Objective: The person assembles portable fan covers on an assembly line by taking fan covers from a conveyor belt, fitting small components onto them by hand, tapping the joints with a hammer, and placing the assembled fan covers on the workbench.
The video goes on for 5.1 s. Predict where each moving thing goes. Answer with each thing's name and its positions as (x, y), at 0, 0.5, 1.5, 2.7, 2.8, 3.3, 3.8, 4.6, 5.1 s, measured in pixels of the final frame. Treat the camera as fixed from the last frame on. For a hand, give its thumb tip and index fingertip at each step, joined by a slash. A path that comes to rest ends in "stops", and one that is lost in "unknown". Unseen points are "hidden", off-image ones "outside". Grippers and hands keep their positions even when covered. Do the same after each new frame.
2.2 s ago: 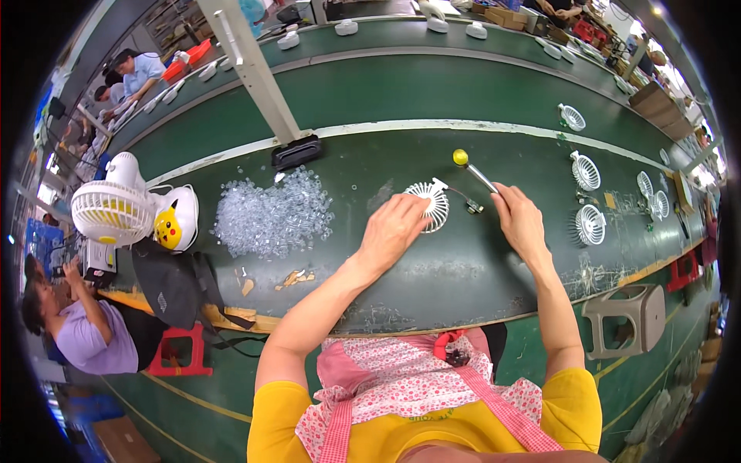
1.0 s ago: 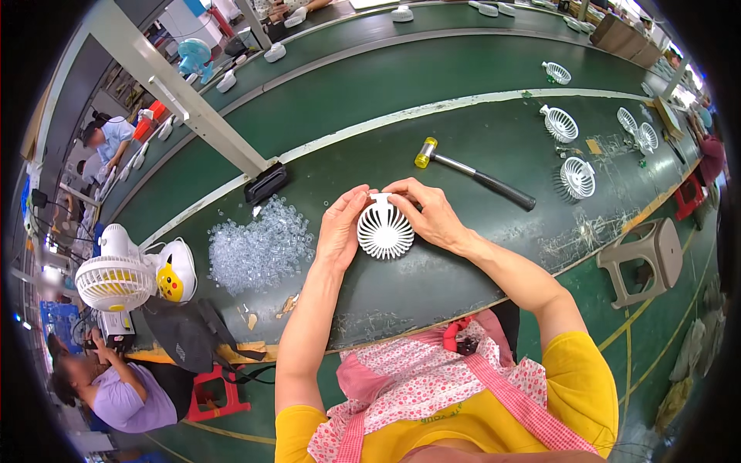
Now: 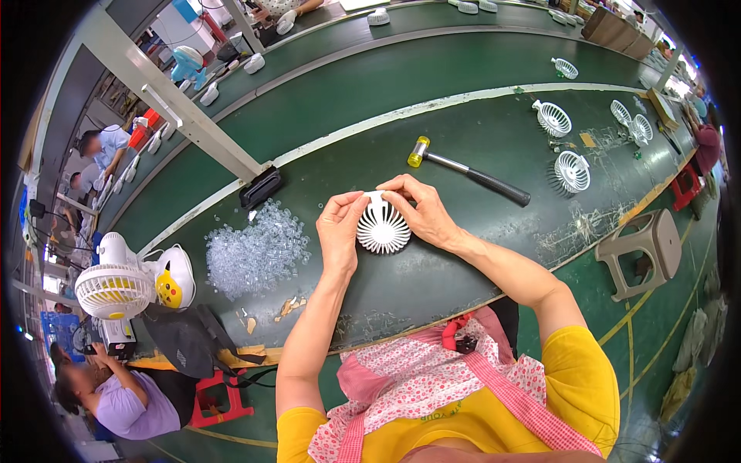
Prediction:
white fan cover: (382, 227) (387, 222) (392, 229) (395, 205) (396, 205) (407, 195) (469, 70) stops
white fan cover: (553, 119) (553, 119) (553, 119) (553, 119) (553, 119) (553, 119) (553, 119) (365, 196) (360, 195)
left hand: (364, 200)/(362, 191) (367, 204)/(365, 193) (369, 207)/(368, 197) (369, 206)/(367, 197) (369, 207)/(367, 198) (373, 206)/(363, 184) (361, 198)/(354, 179) (383, 219)/(393, 205) (379, 220)/(389, 198)
right hand: (386, 195)/(384, 188) (387, 196)/(385, 188) (388, 197)/(382, 196) (389, 202)/(392, 194) (388, 204)/(391, 193) (393, 190)/(394, 184) (503, 113)/(527, 99) (398, 196)/(381, 181) (394, 201)/(391, 195)

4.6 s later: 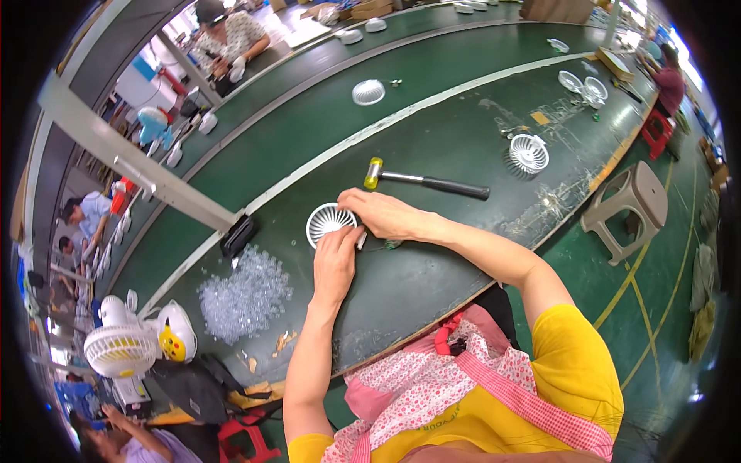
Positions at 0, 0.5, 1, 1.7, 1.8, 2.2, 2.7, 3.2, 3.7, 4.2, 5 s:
yellow-headed hammer: (423, 181) (423, 181) (423, 181) (423, 181) (423, 181) (423, 181) (423, 181) (424, 176) (414, 196) (422, 187) (422, 187)
white fan cover: (331, 226) (326, 226) (314, 226) (307, 231) (309, 228) (331, 223) (352, 231) (357, 233) (356, 237) (360, 239) (344, 252)
left hand: (352, 244)/(358, 228) (349, 245)/(353, 224) (339, 237)/(339, 223) (333, 237)/(330, 227) (333, 237)/(330, 229) (348, 240)/(341, 236) (343, 233)/(326, 217) (368, 245)/(360, 231) (375, 247)/(364, 236) (269, 248)/(262, 248) (319, 228)/(325, 219)
right hand: (362, 219)/(343, 208) (357, 225)/(355, 220) (355, 251)/(354, 238) (351, 241)/(351, 236) (352, 233)/(348, 227) (355, 226)/(348, 228) (357, 204)/(359, 203) (415, 181)/(410, 167) (406, 197)/(398, 186) (365, 208)/(363, 204) (346, 224)/(342, 217)

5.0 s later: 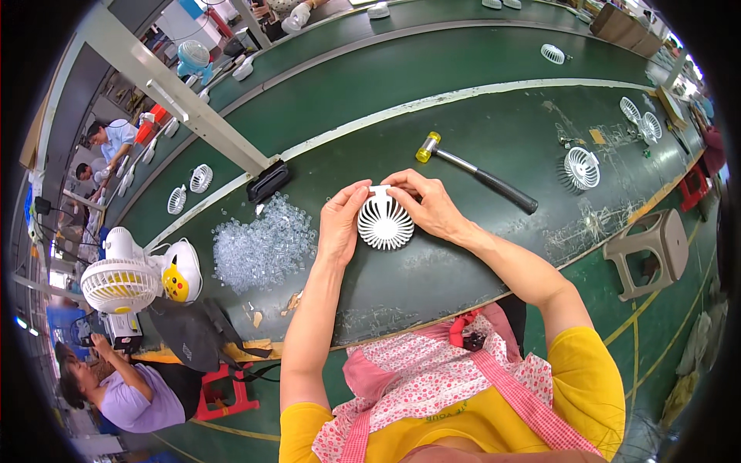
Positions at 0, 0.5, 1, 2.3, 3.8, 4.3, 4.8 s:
white fan cover: (386, 221) (395, 219) (461, 120) (540, 70) stops
white fan cover: (581, 168) (581, 168) (581, 168) (397, 179) (378, 188) (403, 208) (401, 211)
left hand: (361, 189)/(368, 182) (370, 196)/(369, 184) (364, 189)/(359, 170) (391, 213)/(401, 195) (390, 207)/(387, 200) (407, 216)/(399, 199) (411, 221)/(403, 204)
right hand: (391, 191)/(388, 184) (393, 190)/(393, 185) (421, 120)/(424, 110) (413, 166)/(399, 146) (402, 201)/(398, 197) (413, 178)/(416, 175) (460, 166)/(457, 152)

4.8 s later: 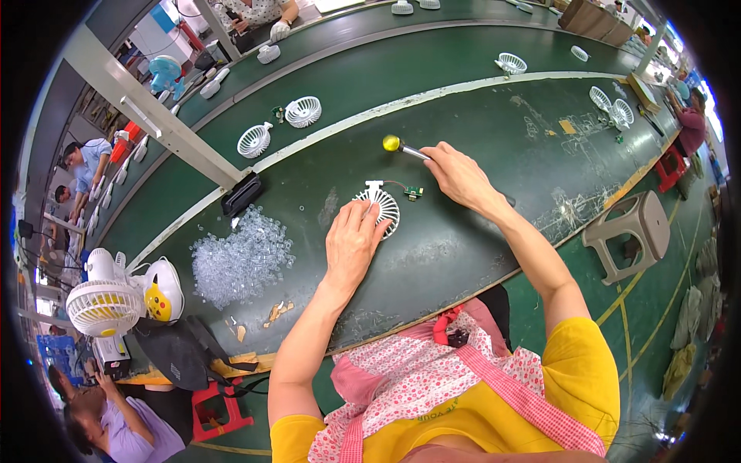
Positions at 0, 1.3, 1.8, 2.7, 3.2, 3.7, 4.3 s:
yellow-headed hammer: (442, 167) (445, 188) stops
white fan cover: (375, 213) (366, 234) (369, 224) (362, 186) (437, 64) stops
white fan cover: (254, 141) (254, 141) (254, 141) (254, 141) (368, 82) (381, 84) (516, 155)
white fan cover: (303, 111) (303, 111) (303, 111) (303, 111) (303, 111) (405, 69) (478, 88)
left hand: (386, 223)/(377, 206) (284, 202)/(281, 199) (336, 195)/(341, 186) (332, 190)/(328, 176) (345, 192)/(341, 180) (350, 189)/(354, 183) (351, 193)/(353, 183)
right hand: (432, 165)/(428, 151) (381, 204)/(380, 196) (368, 200)/(366, 191) (357, 158)/(359, 156) (372, 91)/(392, 68) (400, 81)/(402, 74) (481, 115)/(478, 107)

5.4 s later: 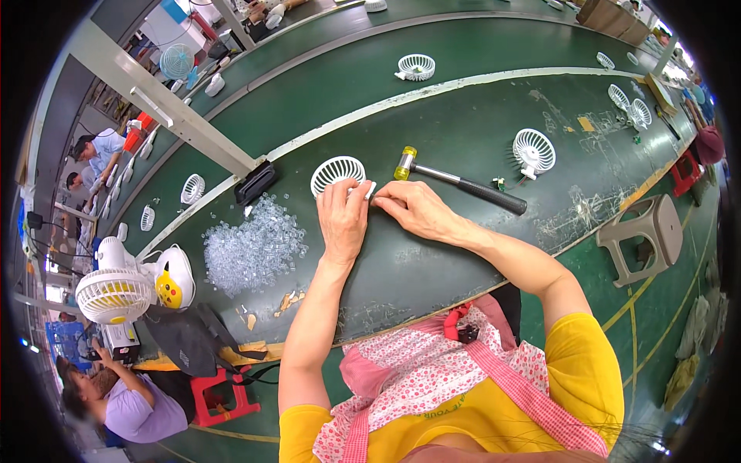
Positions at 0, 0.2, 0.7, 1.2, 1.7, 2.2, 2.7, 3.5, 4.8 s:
yellow-headed hammer: (459, 182) (459, 182) (459, 182) (459, 182) (447, 145) (471, 147) stops
white fan cover: (338, 181) (343, 178) (386, 209) (389, 212) (389, 204) (392, 211) (382, 218) (374, 219) (466, 62)
left hand: (364, 199)/(368, 183) (363, 199)/(366, 186) (375, 199)/(369, 190) (397, 215)/(386, 197) (402, 221)/(387, 194) (304, 190)/(298, 184) (307, 188)/(303, 186) (352, 186)/(354, 176) (372, 183)/(364, 168)
right hand: (380, 203)/(380, 198) (385, 193)/(384, 187) (386, 190)/(381, 189) (408, 183)/(402, 176) (438, 152)/(431, 133) (417, 165)/(409, 154) (388, 182)/(387, 178) (376, 188)/(376, 180) (358, 100)/(358, 88)

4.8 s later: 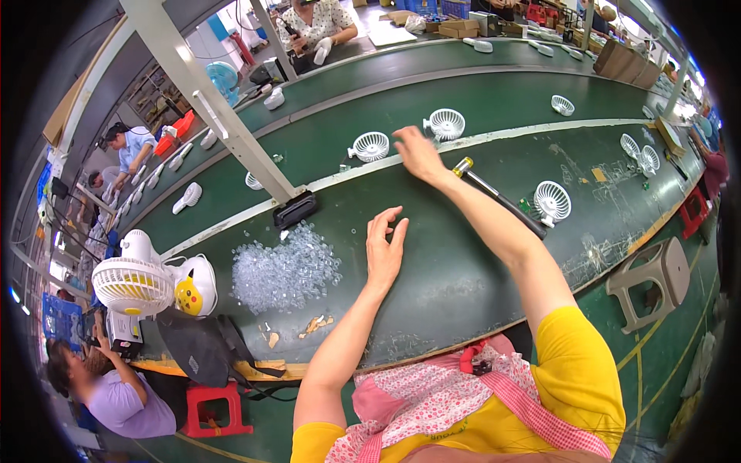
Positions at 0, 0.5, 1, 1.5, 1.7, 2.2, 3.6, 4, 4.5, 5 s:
yellow-headed hammer: (500, 198) (500, 198) (500, 198) (500, 198) (500, 198) (500, 198) (495, 194) (473, 217) (497, 198) (497, 198)
white fan cover: (370, 146) (397, 145) (438, 210) (420, 207) (428, 209) (457, 211) (445, 227) (411, 245) (421, 243) (435, 240)
left hand: (408, 223)/(402, 208) (385, 222)/(387, 207) (416, 241)/(423, 227) (404, 234)/(408, 221) (404, 234)/(406, 225) (415, 237)/(411, 232) (430, 250)/(426, 231) (421, 243)/(417, 231) (321, 236)/(319, 238) (386, 221)/(389, 217)
right hand: (399, 144)/(399, 133) (400, 167)/(400, 160) (430, 216)/(419, 197) (416, 244)/(417, 239) (421, 231)/(421, 227) (429, 227)/(421, 231) (488, 192)/(485, 180) (468, 210)/(465, 206) (432, 222)/(428, 214) (418, 221)/(416, 215)

